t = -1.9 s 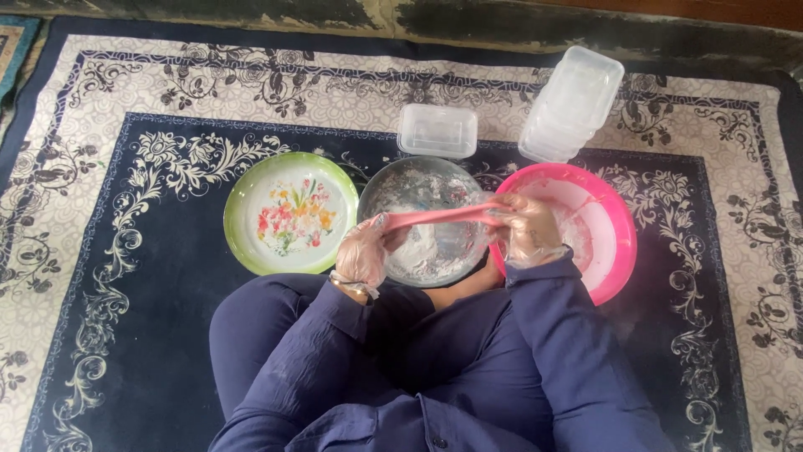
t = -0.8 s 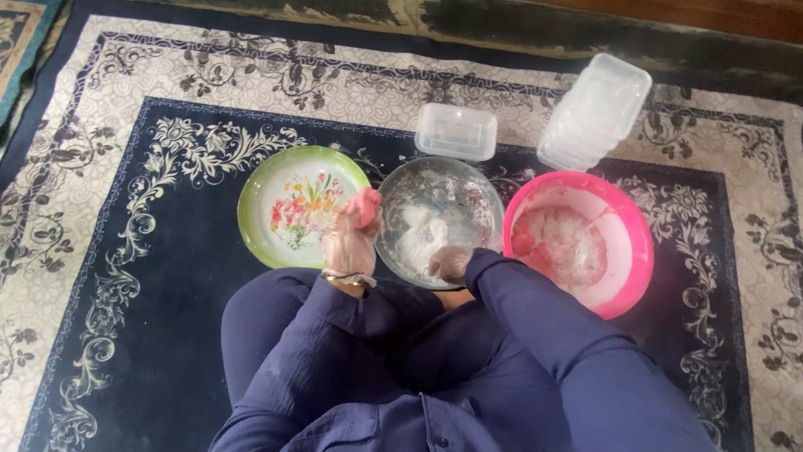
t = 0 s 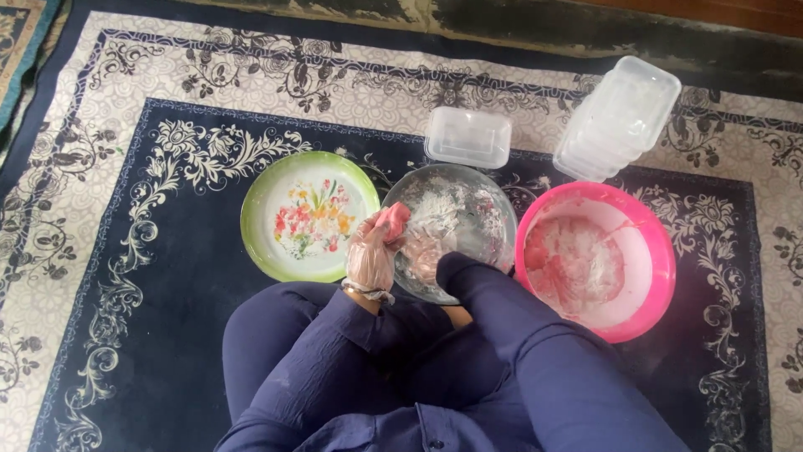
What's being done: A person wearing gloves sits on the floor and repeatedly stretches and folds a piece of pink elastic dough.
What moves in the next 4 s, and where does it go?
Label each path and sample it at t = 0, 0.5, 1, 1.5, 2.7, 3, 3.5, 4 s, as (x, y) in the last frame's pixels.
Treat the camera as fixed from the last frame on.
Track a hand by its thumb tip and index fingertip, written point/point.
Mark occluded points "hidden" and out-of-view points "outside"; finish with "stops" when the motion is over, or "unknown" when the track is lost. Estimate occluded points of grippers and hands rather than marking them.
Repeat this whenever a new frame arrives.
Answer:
piece of pink dough: (394, 221) (391, 223) (394, 227) (400, 231) (438, 258) (448, 252) (465, 226) (435, 244)
left hand: (386, 224)/(386, 210) (382, 223)/(383, 210) (387, 227)/(386, 215) (392, 229)/(391, 215) (453, 268)/(457, 252) (437, 249)/(441, 246) (408, 234)/(422, 226) (437, 246)/(437, 237)
right hand: (407, 266)/(402, 243) (448, 250)/(451, 232) (449, 228)/(467, 203) (430, 280)/(424, 271) (447, 275)/(440, 254) (466, 259)/(460, 254) (500, 225)/(508, 214) (470, 244)/(470, 212)

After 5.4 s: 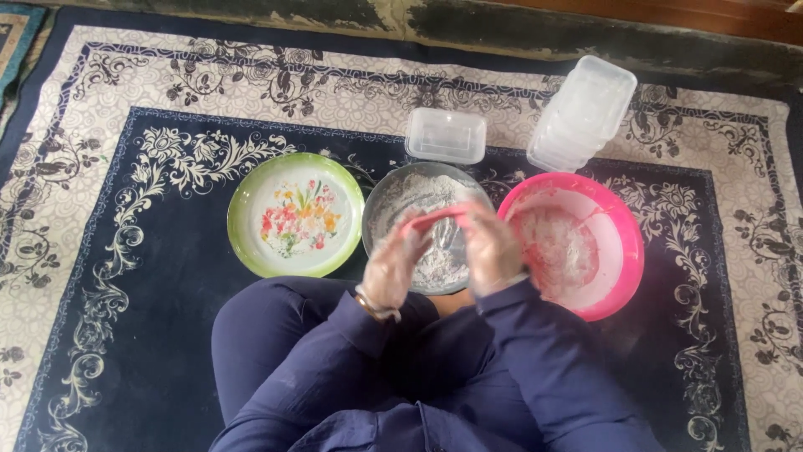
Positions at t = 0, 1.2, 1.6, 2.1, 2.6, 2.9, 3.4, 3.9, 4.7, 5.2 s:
piece of pink dough: (439, 216) (436, 237) (441, 218) (405, 232) (413, 256) (419, 243) (442, 219) (419, 241) (420, 245) (444, 228)
left hand: (415, 240)/(415, 212) (410, 230)/(419, 233) (389, 218)/(399, 217) (409, 235)/(411, 226) (429, 256)/(423, 254) (416, 239)/(418, 245) (383, 214)/(391, 220) (412, 248)/(434, 251) (423, 245)/(429, 247) (389, 222)/(400, 225)
right hand: (467, 227)/(461, 219) (458, 254)/(451, 232) (489, 215)/(489, 203) (436, 250)/(434, 209) (423, 267)/(401, 245) (450, 252)/(433, 237) (500, 229)/(495, 204) (432, 246)/(417, 221) (425, 256)/(420, 250) (498, 230)/(492, 212)

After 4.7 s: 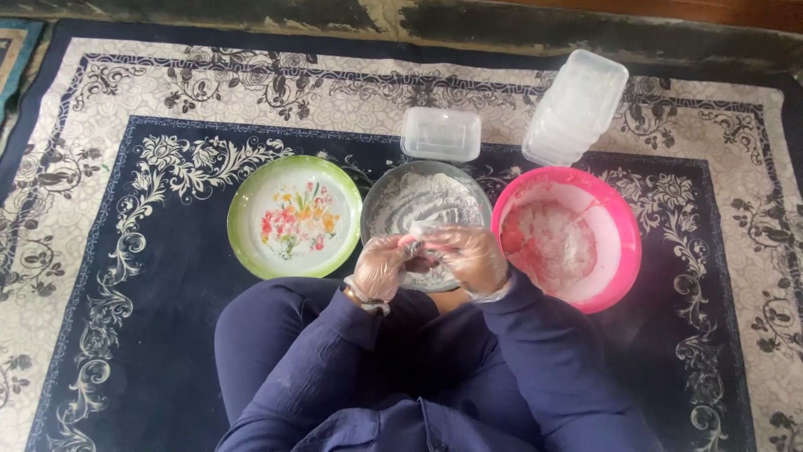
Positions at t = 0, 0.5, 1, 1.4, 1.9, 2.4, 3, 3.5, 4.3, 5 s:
piece of pink dough: (415, 241) (439, 223) (423, 238) (421, 242) (421, 241) (434, 221) (408, 241) (416, 250) (435, 225) (407, 237)
left hand: (419, 241)/(424, 243) (385, 219)/(396, 222) (424, 260)/(436, 233) (420, 242)/(424, 237) (408, 231)/(420, 236) (396, 234)/(414, 229) (417, 245)/(417, 223) (422, 245)/(426, 243) (382, 220)/(392, 217) (414, 239)/(417, 229)
right hand: (420, 252)/(415, 246) (492, 224)/(486, 206) (419, 252)/(419, 207) (417, 266)/(417, 216) (438, 247)/(425, 238) (452, 227)/(448, 212) (403, 274)/(405, 216) (423, 265)/(406, 244) (489, 227)/(486, 215) (477, 248)/(437, 205)

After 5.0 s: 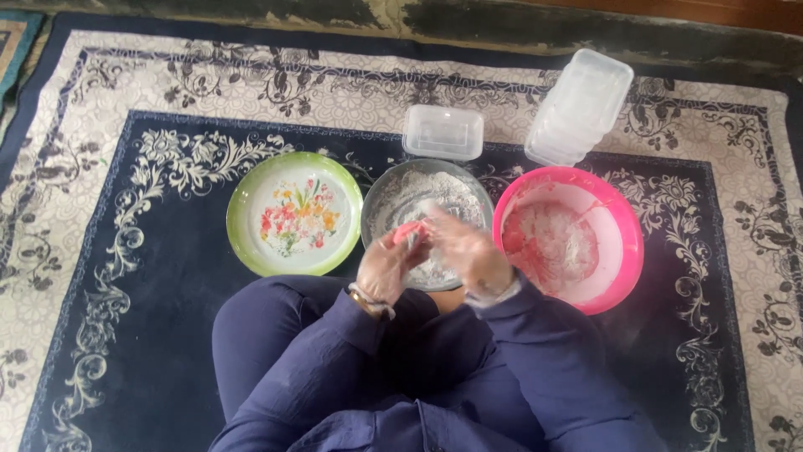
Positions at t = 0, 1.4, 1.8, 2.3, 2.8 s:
piece of pink dough: (408, 232) (439, 214) (424, 229) (416, 247) (422, 239)
left hand: (414, 234)/(418, 224) (381, 216)/(389, 210) (411, 226)/(427, 218) (417, 239)/(425, 238) (416, 236)/(414, 237)
right hand: (478, 243)/(438, 200) (499, 209)/(489, 202) (423, 232)/(417, 211) (406, 263)/(403, 222) (440, 251)/(439, 230)

